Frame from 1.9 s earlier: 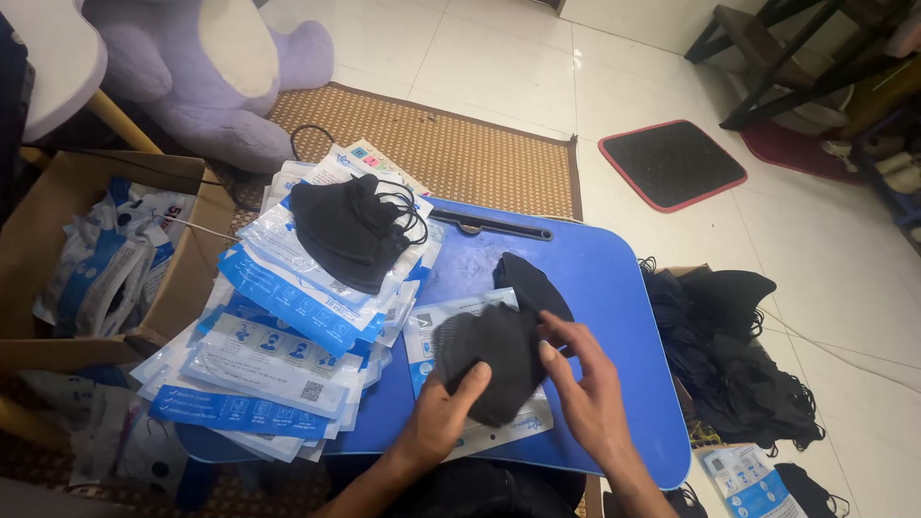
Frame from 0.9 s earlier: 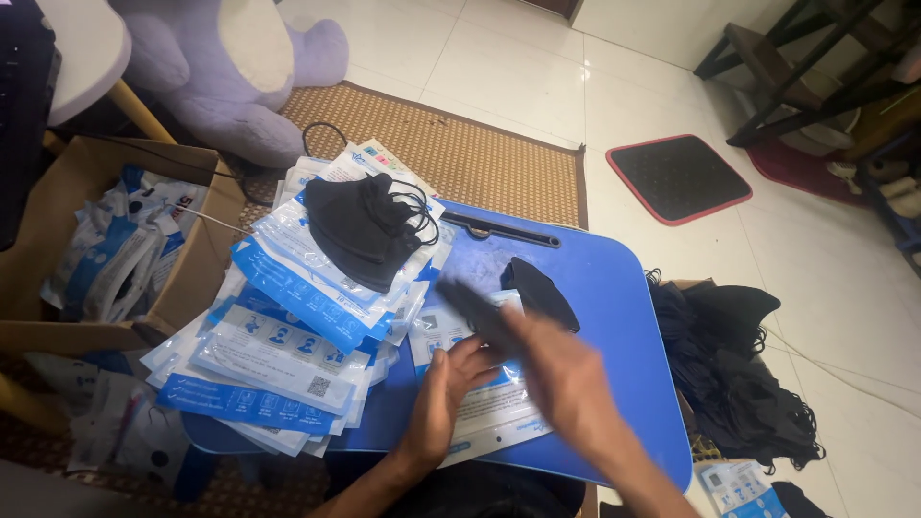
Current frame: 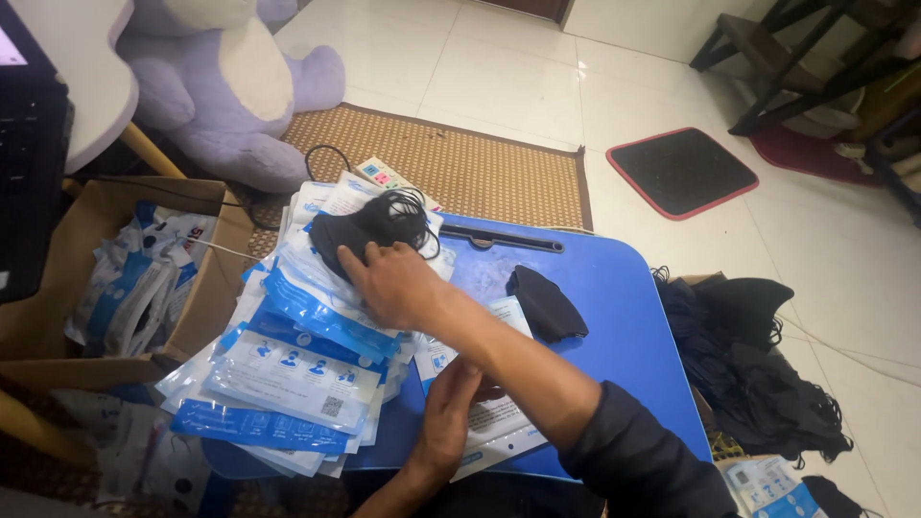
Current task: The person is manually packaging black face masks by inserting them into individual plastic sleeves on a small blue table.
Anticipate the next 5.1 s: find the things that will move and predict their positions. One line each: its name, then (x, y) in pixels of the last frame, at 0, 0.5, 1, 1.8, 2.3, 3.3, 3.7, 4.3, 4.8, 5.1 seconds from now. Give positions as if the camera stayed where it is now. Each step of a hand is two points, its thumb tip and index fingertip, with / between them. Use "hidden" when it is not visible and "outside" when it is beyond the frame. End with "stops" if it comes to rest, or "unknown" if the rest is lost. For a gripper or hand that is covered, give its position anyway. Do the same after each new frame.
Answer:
stack of black face masks: (363, 239) (378, 223) (524, 317) (487, 354) (551, 312) (534, 358) (522, 362) (508, 370) (564, 371) (561, 373)
left hand: (475, 365)/(499, 362) (482, 368)/(499, 353) (497, 399)/(502, 350) (565, 359)/(571, 344) (557, 387)/(552, 312) (514, 358)/(524, 345) (516, 359)/(528, 348) (492, 360)/(487, 304) (556, 386)/(527, 321) (543, 397)/(530, 326)
right hand: (364, 294)/(347, 246) (388, 255)/(389, 242) (539, 350)/(542, 327) (524, 393)/(521, 376) (545, 362)/(553, 325) (565, 368)/(554, 333) (564, 385)/(563, 314) (488, 432)/(509, 334) (574, 371)/(559, 341) (559, 378)/(559, 346)

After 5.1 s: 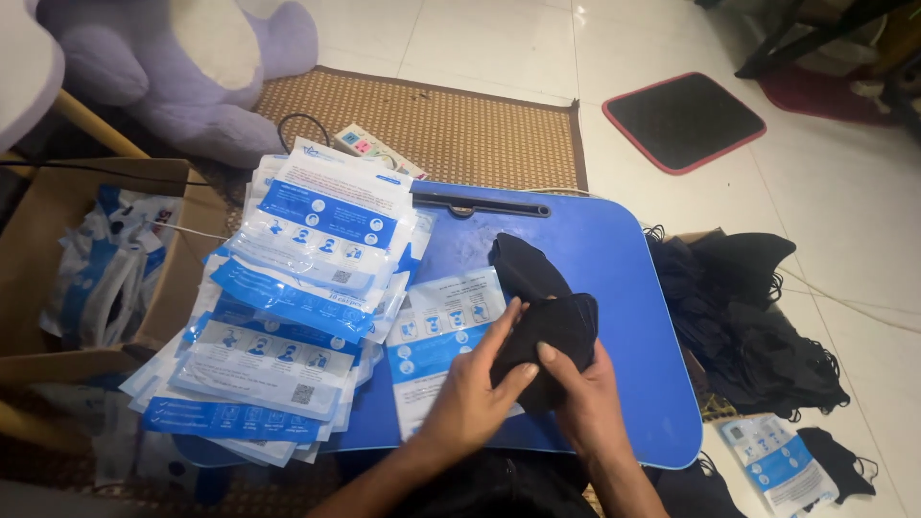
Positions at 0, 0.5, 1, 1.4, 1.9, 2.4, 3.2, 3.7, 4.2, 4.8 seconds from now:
stack of black face masks: (547, 350) (627, 373) (574, 408) (535, 412) (527, 413) (519, 410) (526, 398) (521, 394) (499, 390) (509, 370)
blue and white plastic sleeve: (450, 351) (455, 349) (453, 338) (459, 332) (472, 313) (474, 315) (459, 331) (472, 305) (456, 302) (467, 306)
left hand: (528, 374)/(515, 302) (467, 422)/(475, 372) (468, 374)/(470, 376) (487, 362)/(487, 361) (500, 370)/(499, 374) (514, 382)/(502, 390) (515, 386)/(507, 393) (513, 380)/(501, 391) (479, 355)/(474, 362) (484, 362)/(480, 366)
right hand: (546, 355)/(547, 322) (635, 358)/(625, 340) (579, 395)/(566, 366) (531, 406)/(520, 373) (520, 404)/(518, 362) (517, 413)/(515, 371) (512, 378)/(517, 343) (519, 395)/(519, 353) (485, 454)/(490, 358) (505, 415)/(519, 341)

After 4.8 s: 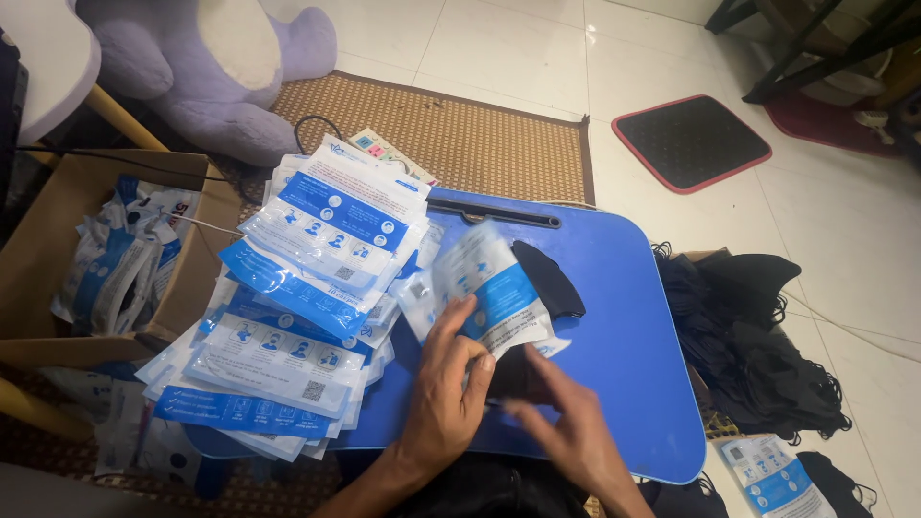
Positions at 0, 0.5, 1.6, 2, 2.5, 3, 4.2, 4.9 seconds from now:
blue and white plastic sleeve: (479, 305) (478, 332) (490, 333) (583, 288) (245, 503) hidden hidden hidden
blue and white plastic sleeve: (338, 216) (338, 216) (338, 216) (338, 216) (338, 216) (340, 206) (557, 199) (532, 329)
left hand: (490, 362)/(486, 366) (496, 372)/(492, 375) (503, 374)/(504, 360) (522, 404)/(501, 410) (528, 409)/(512, 407) (528, 404)/(531, 384) (510, 381)/(511, 383) (472, 360)/(461, 314)
right hand: (509, 416)/(524, 343) (513, 387)/(542, 346) (539, 376)/(536, 335) (610, 338)/(604, 334) (337, 501)/(289, 464) (360, 294)/(356, 235) (635, 251)/(621, 239) (490, 393)/(492, 358)

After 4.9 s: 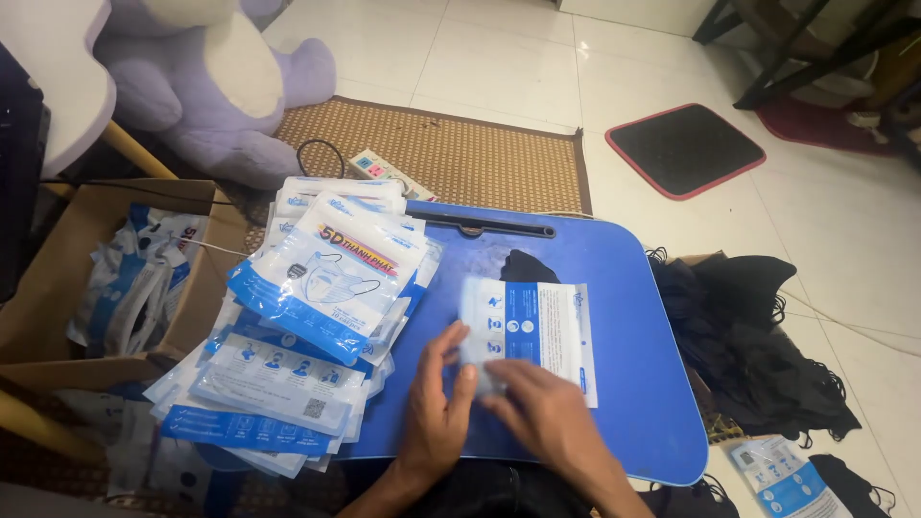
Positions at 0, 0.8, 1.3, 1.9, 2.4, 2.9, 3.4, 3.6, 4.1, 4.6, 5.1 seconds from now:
bunch of black face masks: hidden hidden hidden hidden hidden (792, 369) (782, 367) (780, 367) (754, 360) (777, 368) (729, 232)
left hand: (470, 372)/(459, 327) (510, 402)/(514, 379) (518, 416)/(514, 386) (521, 425)/(518, 390) (521, 432)/(518, 396) (520, 434)/(519, 399) (525, 433)/(522, 397) (527, 431)/(524, 395) (524, 430)/(520, 393) stops
right hand: (489, 403)/(490, 369) (504, 388)/(524, 340) (545, 398)/(559, 353) (688, 365)/(700, 342) (685, 335)/(728, 297) (724, 349)/(743, 337) (772, 375)/(807, 378) (776, 381)/(822, 383) (730, 378)/(784, 367) (820, 387)/(832, 374) (748, 276)/(756, 228)

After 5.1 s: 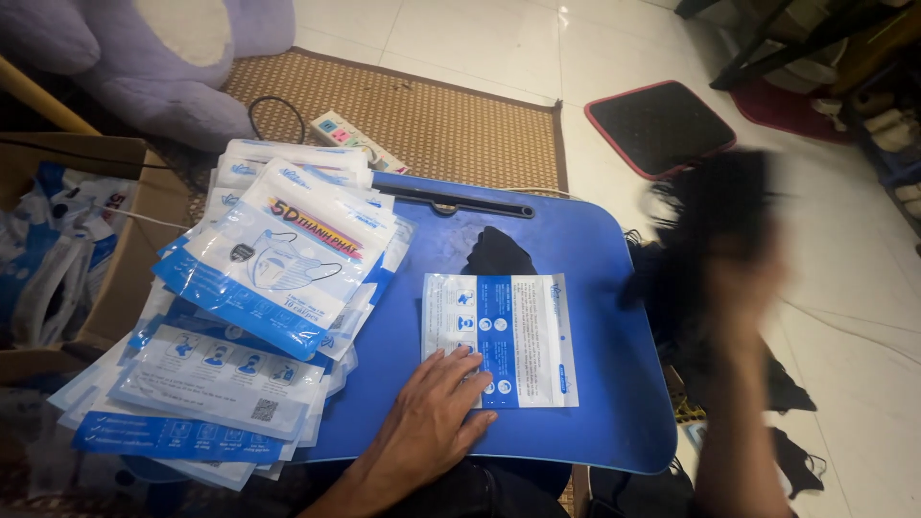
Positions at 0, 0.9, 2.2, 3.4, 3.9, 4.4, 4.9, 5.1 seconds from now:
bunch of black face masks: (712, 216) (578, 276) stops
bunch of black face masks: hidden hidden (660, 275) (680, 284) (653, 275) (656, 276) (741, 280) (784, 255)
right hand: (727, 262)/(739, 213) (641, 340)/(656, 280) (640, 305)/(635, 288) (705, 289)/(713, 276) (629, 298)/(647, 261) (624, 295)/(657, 270) (756, 279)/(759, 282) (842, 261)/(818, 249)

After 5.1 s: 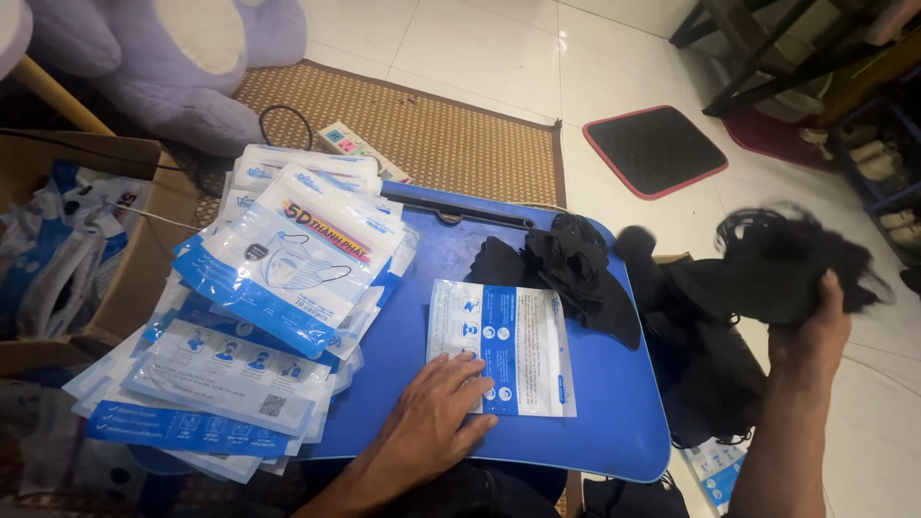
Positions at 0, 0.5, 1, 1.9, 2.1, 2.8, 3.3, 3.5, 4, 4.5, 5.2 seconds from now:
bunch of black face masks: (777, 270) (639, 196) (529, 244) (525, 246) (526, 244) (540, 254) stops
few folded black face masks: hidden hidden hidden hidden (520, 220) (552, 160) (484, 333) (470, 348) (449, 340) (453, 344) (481, 356)
left hand: (491, 422)/(492, 388) (491, 425)/(493, 391) (490, 425)/(492, 390) (484, 401)/(480, 376) (484, 402)/(481, 379) (487, 405)/(484, 381) (490, 405)/(478, 398) (471, 392)/(474, 381) (430, 361)/(463, 366) (449, 370)/(451, 333) (453, 373)/(459, 369)
right hand: (833, 278)/(809, 266) (621, 227)/(637, 220) (546, 271)/(533, 221) (504, 228)/(535, 191) (491, 245)/(512, 219) (554, 172)/(559, 149) (511, 333)/(513, 289) (496, 351)/(492, 322) (448, 404)/(464, 345) (485, 386)/(471, 356) (534, 363)/(524, 361)

